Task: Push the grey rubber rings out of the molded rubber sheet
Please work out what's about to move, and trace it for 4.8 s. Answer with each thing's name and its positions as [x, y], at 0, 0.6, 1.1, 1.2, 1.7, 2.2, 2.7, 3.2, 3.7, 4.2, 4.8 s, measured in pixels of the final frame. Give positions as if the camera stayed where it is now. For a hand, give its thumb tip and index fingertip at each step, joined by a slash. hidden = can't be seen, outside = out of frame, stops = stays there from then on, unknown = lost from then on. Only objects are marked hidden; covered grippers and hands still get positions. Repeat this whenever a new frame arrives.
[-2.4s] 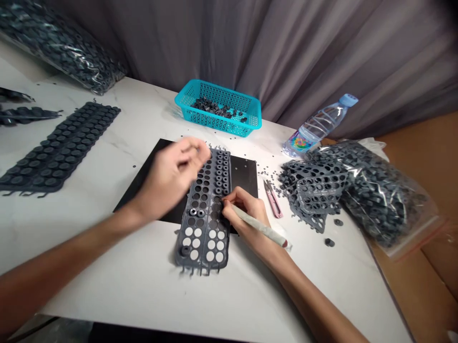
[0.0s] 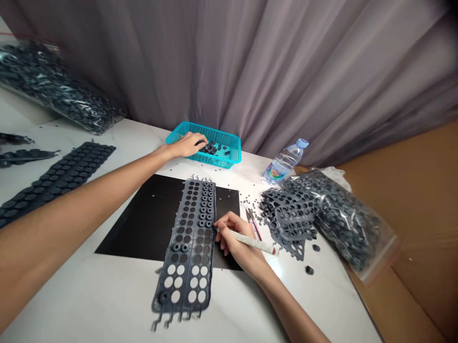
small grey rubber ring: hidden hidden hidden hidden hidden hidden hidden [201, 211] [203, 219] [202, 226] hidden
left hand: [209, 144]/[206, 147] [213, 211]/[212, 207] [206, 237]/[210, 228] [206, 238]/[208, 230] [206, 231]/[209, 227] [208, 232]/[209, 228] [199, 205]/[199, 206] [199, 208]/[205, 207] [202, 217]/[209, 217] [205, 221]/[214, 224] [211, 148]/[217, 149]
right hand: [219, 224]/[218, 229] [222, 224]/[221, 223] [221, 233]/[218, 232] [221, 233]/[217, 232] [218, 233]/[216, 233] [217, 233]/[216, 235] [216, 235]/[217, 240] [220, 229]/[219, 228] [219, 229]/[219, 231] stops

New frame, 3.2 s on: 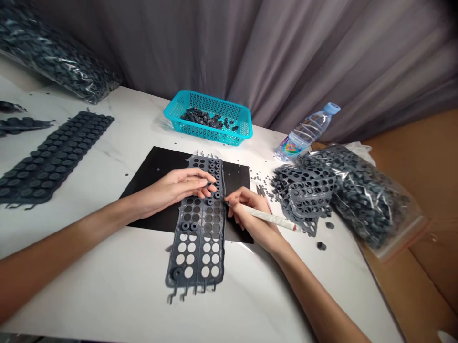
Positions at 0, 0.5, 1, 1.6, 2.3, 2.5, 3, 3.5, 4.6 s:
white pen-shaped craft knife: [262, 214] [259, 215] [259, 217] [257, 218] [251, 215] [251, 214] [252, 215] [251, 217] [258, 214]
small grey rubber ring: [209, 185] [212, 192] [211, 200] hidden hidden hidden hidden hidden hidden
left hand: [207, 182]/[214, 181] [210, 190]/[218, 191] [214, 194]/[223, 197] [219, 116]/[226, 118] [207, 205]/[215, 200] [209, 206]/[214, 204] [209, 207]/[213, 203] [211, 205]/[213, 203] [206, 192]/[215, 192]
right hand: [230, 203]/[229, 203] [229, 203]/[229, 206] [230, 206]/[227, 207] [230, 205]/[227, 207] [222, 206]/[221, 205] [221, 205]/[220, 206] [221, 204]/[221, 206] [220, 207]/[221, 209] [225, 195]/[226, 201]

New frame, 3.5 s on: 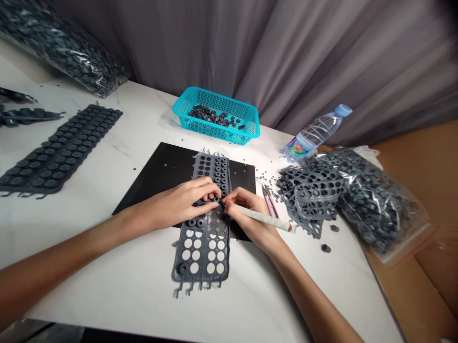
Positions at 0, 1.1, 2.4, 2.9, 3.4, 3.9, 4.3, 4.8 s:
grey perforated rubber sheet with rings: [206, 217] [206, 218] [206, 218] [206, 218] [202, 226] stops
white pen-shaped craft knife: [258, 216] [265, 213] [262, 215] [269, 214] [265, 216] [263, 217] [261, 216] [259, 225]
left hand: [217, 203]/[219, 201] [214, 190]/[223, 189] [226, 112]/[231, 107] [220, 190]/[228, 190] [215, 209]/[222, 200] [218, 200]/[222, 201] [217, 201]/[223, 201] [220, 200]/[224, 205]
right hand: [226, 205]/[227, 207] [232, 193]/[233, 199] [233, 201]/[231, 203] [239, 196]/[238, 197] [234, 202]/[234, 201] [233, 208]/[232, 207] [234, 209]/[232, 208] [231, 209]/[232, 214]

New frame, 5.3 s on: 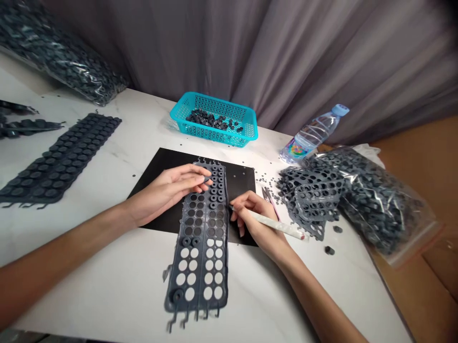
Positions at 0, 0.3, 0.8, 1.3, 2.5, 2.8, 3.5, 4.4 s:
white pen-shaped craft knife: [267, 221] [264, 221] [262, 222] [259, 219] [255, 217] [255, 219] [256, 219] [255, 224]
small grey rubber ring: [207, 179] [212, 194] [212, 143] hidden hidden hidden hidden hidden
left hand: [205, 178]/[210, 175] [211, 189]/[220, 190] [214, 140]/[221, 143] [213, 154]/[220, 157] [212, 210]/[218, 209] [214, 206]/[218, 210] [213, 204]/[218, 209] [212, 202]/[217, 210]
right hand: [235, 207]/[235, 207] [233, 208]/[233, 209] [232, 206]/[232, 209] [228, 206]/[229, 209] [225, 210]/[224, 211] [224, 211]/[224, 213] [225, 211]/[225, 212] [224, 213]/[226, 217]

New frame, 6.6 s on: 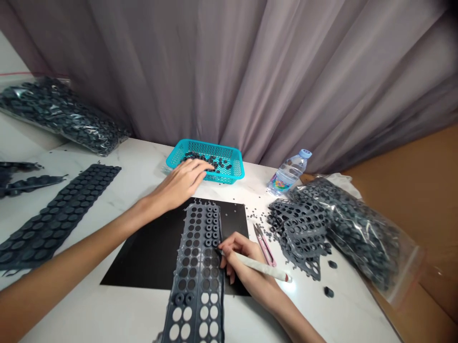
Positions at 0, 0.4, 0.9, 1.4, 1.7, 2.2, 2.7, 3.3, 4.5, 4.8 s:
left hand: [207, 176]/[215, 172] [212, 249]/[217, 243] [211, 263]/[217, 246] [207, 241]/[216, 246] [212, 244]/[216, 245] [215, 249]/[218, 246] [214, 251]/[218, 246] [215, 251]/[217, 248] [206, 231]/[200, 235] [205, 230]/[203, 228]

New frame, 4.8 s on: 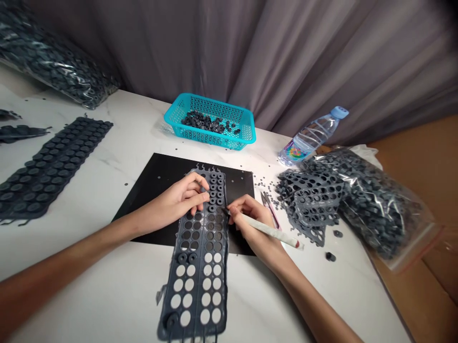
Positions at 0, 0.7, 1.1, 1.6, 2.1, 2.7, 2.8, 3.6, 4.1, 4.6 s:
left hand: [210, 194]/[207, 192] [219, 163]/[222, 164] [205, 210]/[214, 208] [208, 211]/[215, 209] [211, 209]/[215, 212] [210, 210]/[216, 207] [211, 209]/[216, 207] [211, 211]/[218, 209] [202, 184]/[203, 185] [208, 196]/[216, 198]
right hand: [231, 211]/[231, 214] [230, 211]/[230, 215] [223, 215]/[224, 214] [224, 214]/[224, 215] [224, 215]/[224, 220] [224, 212]/[226, 214] [224, 213]/[225, 214] [223, 213]/[224, 216] [229, 205]/[229, 210] [229, 201]/[230, 209]

